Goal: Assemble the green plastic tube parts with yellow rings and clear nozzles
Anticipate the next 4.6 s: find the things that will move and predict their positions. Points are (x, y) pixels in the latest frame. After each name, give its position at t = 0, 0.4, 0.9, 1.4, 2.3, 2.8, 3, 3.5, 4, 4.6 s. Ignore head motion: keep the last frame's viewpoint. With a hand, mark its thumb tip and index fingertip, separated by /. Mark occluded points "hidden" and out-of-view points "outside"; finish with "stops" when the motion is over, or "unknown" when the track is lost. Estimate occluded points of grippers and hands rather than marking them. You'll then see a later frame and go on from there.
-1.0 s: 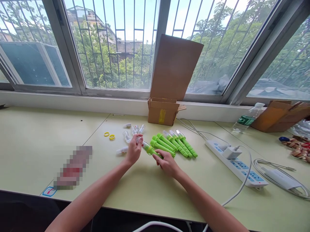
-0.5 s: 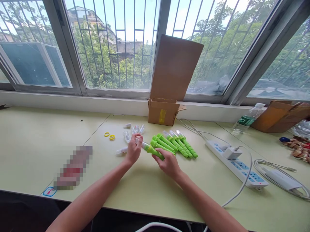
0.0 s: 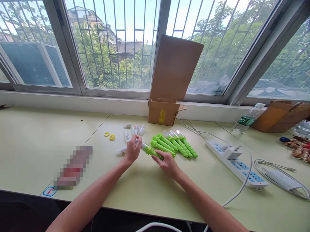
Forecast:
left hand: (141, 138)/(141, 142) (141, 138)/(141, 143) (142, 138)/(141, 142) (143, 138)/(141, 144) (141, 140)/(139, 146) (142, 138)/(141, 138) (144, 138)/(141, 137) (144, 138)/(141, 134) (150, 146)/(145, 144) (142, 155)/(142, 155)
right hand: (153, 157)/(151, 155) (153, 157)/(155, 163) (153, 157)/(152, 162) (154, 156)/(153, 151) (153, 158)/(154, 165) (153, 156)/(151, 152) (155, 154)/(155, 149) (155, 154)/(155, 148) (160, 151)/(158, 147) (159, 157)/(160, 158)

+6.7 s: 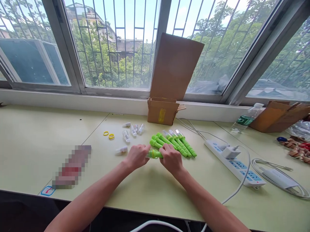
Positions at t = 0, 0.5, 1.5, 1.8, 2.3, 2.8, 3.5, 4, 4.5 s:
left hand: (147, 156)/(148, 154) (145, 160)/(144, 158) (145, 162)/(144, 161) (145, 158)/(144, 155) (145, 156)/(146, 153) (146, 164)/(145, 161) (144, 157)/(146, 153) (144, 163)/(145, 159) (141, 156)/(145, 154)
right hand: (163, 153)/(162, 155) (162, 155)/(161, 156) (162, 152)/(161, 155) (161, 156)/(160, 157) (162, 154)/(161, 156) (162, 152)/(161, 156) (161, 157)/(161, 159) (162, 154)/(160, 156) (161, 160)/(161, 162)

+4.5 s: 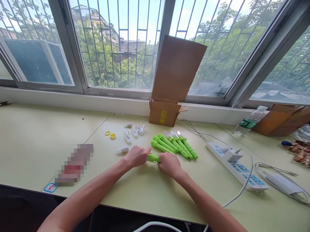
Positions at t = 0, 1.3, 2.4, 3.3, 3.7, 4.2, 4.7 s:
green plastic tube with clear nozzle: (156, 159) (156, 154) (184, 138) (188, 141) (188, 141) (191, 143) (191, 146)
left hand: (142, 157)/(146, 154) (143, 150)/(149, 145) (146, 148)/(150, 136) unknown
right hand: (162, 161)/(161, 164) (159, 157)/(160, 158) (185, 142)/(188, 140) (185, 144)/(188, 143) (185, 143)/(186, 143) (182, 141)/(186, 139) (173, 142)/(175, 137)

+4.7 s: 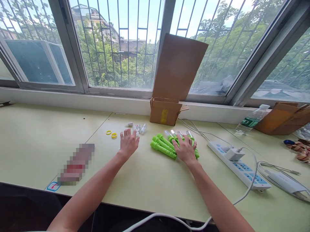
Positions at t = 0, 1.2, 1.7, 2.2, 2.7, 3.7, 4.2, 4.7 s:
yellow plastic ring: (114, 135) (108, 133) (134, 127) (144, 139) (145, 140) (146, 143) (146, 143) (145, 140)
left hand: (138, 138)/(135, 133) (117, 134)/(118, 131) (133, 134)/(136, 128) (143, 142)/(147, 136) (144, 143)/(147, 138) (145, 145)/(148, 142) (146, 144)/(148, 142) (145, 142)/(146, 140)
right hand: (175, 141)/(176, 136) (166, 147)/(165, 145) (165, 147)/(164, 145) (165, 146)/(164, 145) (165, 146)/(164, 146) (165, 147)/(164, 146) (167, 146)/(164, 144) (170, 145)/(165, 137)

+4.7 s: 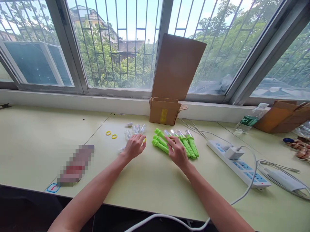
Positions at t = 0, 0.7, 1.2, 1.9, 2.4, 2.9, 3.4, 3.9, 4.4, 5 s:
green plastic tube without nozzle: (166, 139) (157, 148) (157, 147) (158, 147) (158, 146) (158, 147) (159, 151) stops
yellow plastic ring: (144, 140) (141, 137) (144, 138) (145, 138) (146, 138) (147, 140) (147, 141) (148, 142) (149, 142) (150, 144)
left hand: (144, 142)/(146, 140) (143, 139)/(141, 140) (145, 140)/(144, 141) (147, 141)/(148, 137) (145, 142)/(148, 137) (151, 144)/(150, 137) (152, 144)/(153, 138) (152, 145)/(153, 138) (152, 145)/(152, 139) (154, 147)/(155, 141)
right hand: (170, 145)/(164, 136) (165, 152)/(158, 146) (165, 152)/(159, 145) (165, 152)/(159, 144) (165, 152)/(158, 143) (165, 153)/(158, 144) (157, 155)/(155, 143) stops

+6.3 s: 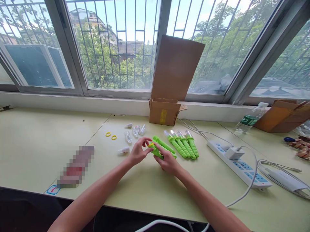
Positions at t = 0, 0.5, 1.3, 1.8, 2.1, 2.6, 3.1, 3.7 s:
green plastic tube without nozzle: (159, 153) (160, 153) (161, 154) (163, 157) stops

